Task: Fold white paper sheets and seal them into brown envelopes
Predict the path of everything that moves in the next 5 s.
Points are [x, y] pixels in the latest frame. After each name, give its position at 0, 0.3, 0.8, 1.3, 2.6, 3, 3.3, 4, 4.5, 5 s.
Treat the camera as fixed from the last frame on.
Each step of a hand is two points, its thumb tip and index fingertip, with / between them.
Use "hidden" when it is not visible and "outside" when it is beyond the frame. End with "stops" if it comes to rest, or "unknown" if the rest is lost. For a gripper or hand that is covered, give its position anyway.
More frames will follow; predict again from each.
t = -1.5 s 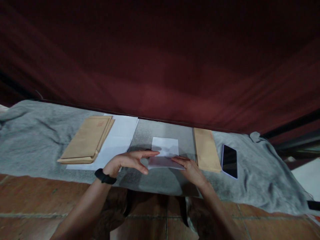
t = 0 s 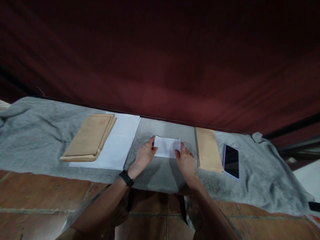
left hand: [155, 149]/[154, 139] [155, 149]/[154, 140] [167, 158]/[170, 148] [165, 160]/[168, 147] [179, 163]/[181, 153] [181, 157]/[182, 147] [177, 153]/[179, 145] [169, 148]/[168, 139] [164, 148]/[159, 137] [165, 152]/[167, 142]
right hand: [178, 151]/[181, 144] [177, 151]/[180, 145] [171, 153]/[171, 144] [168, 156]/[169, 145] [182, 150]/[178, 143] [185, 151]/[179, 142] [180, 148]/[177, 141] [175, 152]/[177, 142] [178, 152]/[180, 143] [167, 155]/[168, 144]

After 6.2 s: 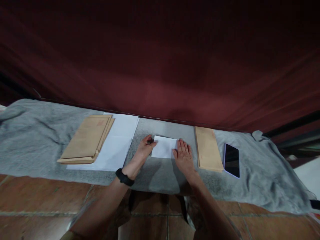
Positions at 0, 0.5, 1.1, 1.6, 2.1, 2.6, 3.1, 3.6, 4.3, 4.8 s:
folded white paper sheet: [165, 147] [165, 147] [181, 136] [170, 149] [170, 151] [170, 152] [170, 152] [170, 147] stops
left hand: [156, 142]/[153, 136] [157, 145]/[156, 136] [164, 141]/[163, 136] [159, 149]/[157, 132] [155, 148]/[159, 134] [155, 149]/[160, 134] [156, 149]/[162, 137] [172, 160]/[173, 148] [167, 158]/[171, 145] [172, 159]/[169, 147]
right hand: [175, 151]/[178, 141] [174, 151]/[176, 142] [186, 143]/[178, 140] [182, 149]/[182, 146] [180, 157]/[181, 147] [179, 159]/[180, 149] [179, 159]/[180, 150] [175, 152]/[173, 146] [170, 154]/[170, 145] [175, 155]/[177, 145]

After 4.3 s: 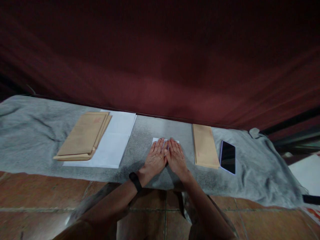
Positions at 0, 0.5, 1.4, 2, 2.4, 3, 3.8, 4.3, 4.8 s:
left hand: [165, 155]/[168, 142] [169, 156]/[167, 144] [166, 155]/[168, 144] [164, 152]/[161, 140] [162, 151]/[158, 140] [167, 158]/[170, 146] [164, 155]/[165, 143] [164, 155]/[161, 142] [166, 156]/[161, 143]
right hand: [167, 151]/[168, 142] [173, 152]/[174, 142] [166, 152]/[167, 143] [169, 152]/[173, 142] [173, 152]/[177, 142] [164, 153]/[165, 142] [168, 154]/[170, 143] [172, 154]/[176, 143] [173, 154]/[178, 144]

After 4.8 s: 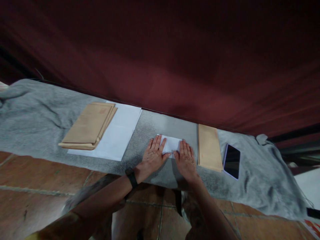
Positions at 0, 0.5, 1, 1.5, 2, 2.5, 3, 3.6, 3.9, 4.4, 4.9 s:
left hand: [169, 154]/[165, 139] [163, 153]/[165, 140] [166, 153]/[163, 139] [166, 154]/[171, 145] [166, 158]/[172, 149] [165, 160]/[172, 151] [168, 166]/[170, 155] [169, 172]/[170, 157] [168, 171]/[170, 157] [164, 167]/[160, 153] [169, 161]/[170, 149]
right hand: [176, 152]/[181, 142] [165, 156]/[169, 143] [172, 155]/[177, 143] [174, 155]/[179, 144] [175, 153]/[179, 143] [175, 154]/[179, 144] [174, 154]/[179, 143] [174, 154]/[178, 143] [170, 158]/[172, 147] [173, 165]/[178, 153] [174, 164]/[176, 152]

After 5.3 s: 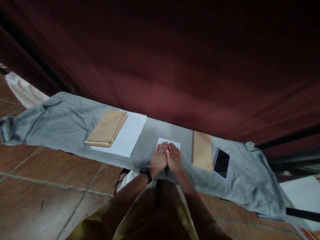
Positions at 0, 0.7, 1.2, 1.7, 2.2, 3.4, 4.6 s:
left hand: [166, 155]/[169, 146] [165, 148]/[163, 139] [163, 149]/[159, 140] [160, 152]/[160, 142] [165, 163]/[163, 150] [166, 165]/[170, 155] [162, 161]/[162, 149]
right hand: [168, 152]/[168, 145] [170, 149]/[175, 142] [173, 152]/[180, 145] [174, 156]/[176, 147] [169, 163]/[172, 153] [168, 158]/[168, 151] [172, 164]/[176, 154]

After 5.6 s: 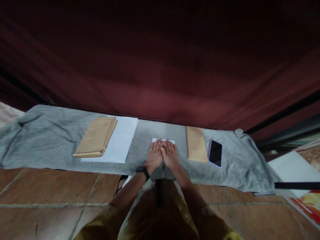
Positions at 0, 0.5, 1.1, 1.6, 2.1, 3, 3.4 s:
folded white paper sheet: [163, 145] [163, 145] [163, 145] [163, 145] [163, 145] [163, 148] [164, 152]
left hand: [161, 151]/[164, 142] [160, 149]/[157, 140] [158, 149]/[155, 140] [156, 151]/[153, 142] [154, 152]/[152, 144] [155, 154]/[160, 152] [154, 144]/[155, 141]
right hand: [163, 149]/[164, 143] [165, 149]/[168, 142] [168, 150]/[172, 143] [170, 151]/[174, 144] [172, 152]/[175, 144] [172, 157]/[172, 149] [175, 148]/[173, 150]

